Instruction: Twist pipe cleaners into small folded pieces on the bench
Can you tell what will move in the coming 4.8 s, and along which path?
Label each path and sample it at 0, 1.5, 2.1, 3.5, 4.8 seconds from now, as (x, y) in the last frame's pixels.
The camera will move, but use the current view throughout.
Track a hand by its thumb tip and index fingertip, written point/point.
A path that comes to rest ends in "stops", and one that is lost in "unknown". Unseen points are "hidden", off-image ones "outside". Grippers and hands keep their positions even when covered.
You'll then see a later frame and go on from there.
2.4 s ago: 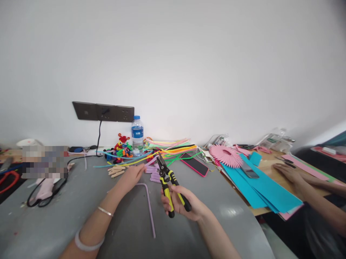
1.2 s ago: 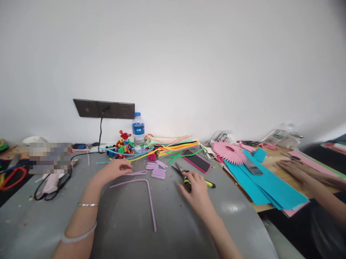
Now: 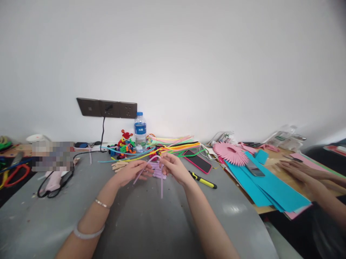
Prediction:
purple pipe cleaner: (156, 158) (159, 160) (157, 165) (163, 170) (158, 167)
left hand: (149, 164)/(151, 170) (157, 167)/(153, 174) (160, 167)/(160, 175) (161, 175)/(167, 181) (157, 177)/(155, 184)
right hand: (159, 159)/(160, 161) (165, 170)/(165, 172) (160, 163)/(160, 168) (167, 160)/(165, 160) (180, 173)/(184, 164)

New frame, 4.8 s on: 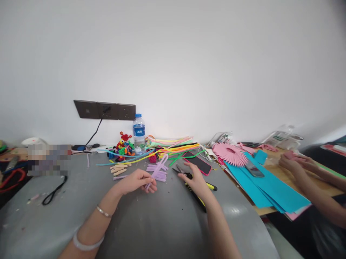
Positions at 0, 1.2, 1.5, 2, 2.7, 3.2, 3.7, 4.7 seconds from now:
black and yellow pliers: (191, 181) (174, 192) (176, 186) (175, 189) (193, 185) (190, 179) (193, 180) (193, 180)
purple pipe cleaner: (157, 170) (151, 172) (153, 176) (157, 181) (133, 179) (121, 169) (144, 150) (150, 150)
left hand: (156, 180)/(155, 187) (149, 181)/(146, 188) (151, 186)/(149, 193) (152, 191)/(151, 198) (132, 182)/(126, 186) (125, 174)/(125, 176) (145, 160)/(138, 165) (140, 155)/(137, 161)
right hand: (180, 175)/(183, 165) (180, 194)/(168, 200) (180, 187)/(169, 194) (176, 189)/(171, 195) (192, 187)/(195, 178) (178, 175)/(177, 168) (140, 153)/(142, 157) (143, 152)/(144, 154)

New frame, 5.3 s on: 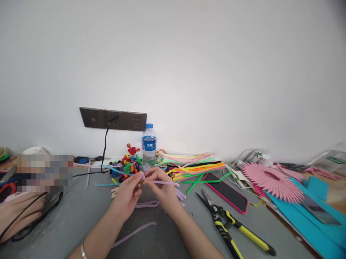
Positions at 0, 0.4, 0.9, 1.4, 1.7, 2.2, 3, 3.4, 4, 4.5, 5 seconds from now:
purple pipe cleaner: (158, 182) (162, 177) (158, 177) (161, 178) (161, 178) (166, 180) (165, 174) (163, 174) (159, 195) (162, 176) (158, 181)
left hand: (144, 173)/(143, 178) (146, 174)/(146, 174) (147, 176)/(146, 178) (148, 176)/(147, 176) (148, 174)/(146, 181) (160, 193)/(155, 201) (150, 183)/(151, 186) (151, 184)/(150, 187) (148, 176)/(147, 180) (150, 176)/(148, 185) (156, 191)/(150, 201)
right hand: (145, 181)/(148, 185) (149, 177)/(150, 179) (148, 179)/(149, 182) (150, 179)/(151, 182) (150, 180)/(151, 181) (158, 190)/(158, 190) (153, 182)/(160, 180) (153, 181)/(155, 181) (153, 180)/(148, 184) (151, 181)/(152, 182) (154, 189)/(154, 188)

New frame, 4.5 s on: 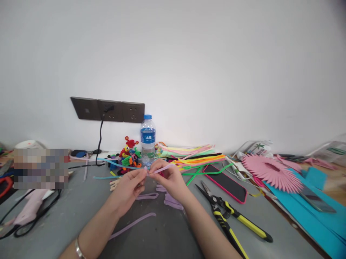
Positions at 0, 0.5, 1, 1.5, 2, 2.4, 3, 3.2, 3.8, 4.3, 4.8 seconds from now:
purple pipe cleaner: (161, 169) (157, 174) (154, 170) (153, 169) (154, 175) (156, 174) (154, 176) (153, 170) (154, 181) (151, 172) (152, 173)
left hand: (148, 170)/(147, 179) (155, 184)/(149, 194) (153, 182)/(151, 186) (153, 177)/(153, 181) (156, 185)/(153, 194) (156, 186)/(151, 194) (147, 171)/(147, 173) (147, 170)/(147, 174) (157, 190)/(149, 198) (155, 181)/(153, 187) (152, 181)/(153, 181)
right hand: (149, 174)/(150, 176) (153, 183)/(153, 181) (149, 180)/(154, 179) (151, 171)/(154, 175) (153, 180)/(155, 181) (152, 184)/(154, 185) (152, 173)/(147, 174) (153, 172)/(149, 175) (152, 183)/(154, 182) (149, 175)/(151, 170) (152, 173)/(156, 172)

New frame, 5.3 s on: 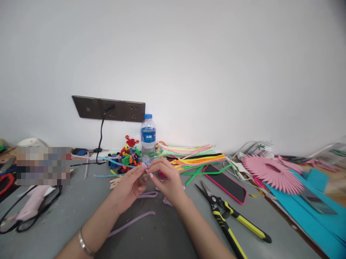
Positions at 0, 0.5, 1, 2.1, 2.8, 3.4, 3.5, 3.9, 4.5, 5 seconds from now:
purple pipe cleaner: (146, 166) (147, 172) (150, 174) (150, 172) (150, 172) (153, 173) (153, 175) (155, 187) (154, 174) (154, 176)
left hand: (145, 167)/(146, 168) (148, 171)/(146, 175) (152, 175)/(151, 178) (147, 173)/(148, 176) (148, 173)/(149, 173) (152, 180)/(149, 181) (153, 181)/(150, 182) (156, 192)/(147, 185) (154, 177)/(145, 176) (154, 180)/(149, 180)
right hand: (151, 173)/(148, 176) (151, 172)/(150, 175) (155, 170)/(156, 172) (151, 173)/(153, 170) (152, 169)/(153, 173) (151, 179)/(151, 168) (152, 181)/(153, 174) (157, 193)/(156, 189) (154, 179)/(156, 176) (154, 179)/(154, 174)

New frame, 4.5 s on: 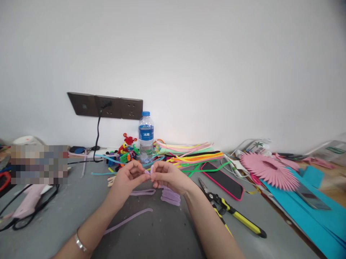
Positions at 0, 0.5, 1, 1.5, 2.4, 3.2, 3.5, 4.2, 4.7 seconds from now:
purple pipe cleaner: (151, 172) (151, 173) (152, 184) (152, 182) (147, 170) (142, 168) (143, 168) (144, 172) (144, 173)
left hand: (150, 174)/(142, 173) (151, 177)/(146, 178) (156, 187)/(149, 188) (153, 181)/(149, 180) (150, 173)/(146, 180) (142, 170)/(142, 174) (143, 173)/(144, 174) (145, 174)/(141, 171) (145, 174)/(138, 167)
right hand: (150, 177)/(153, 174) (150, 177)/(151, 172) (152, 178)/(153, 178) (150, 176)/(152, 179) (148, 171)/(151, 165) (145, 170)/(141, 169) (145, 171)/(143, 173) stops

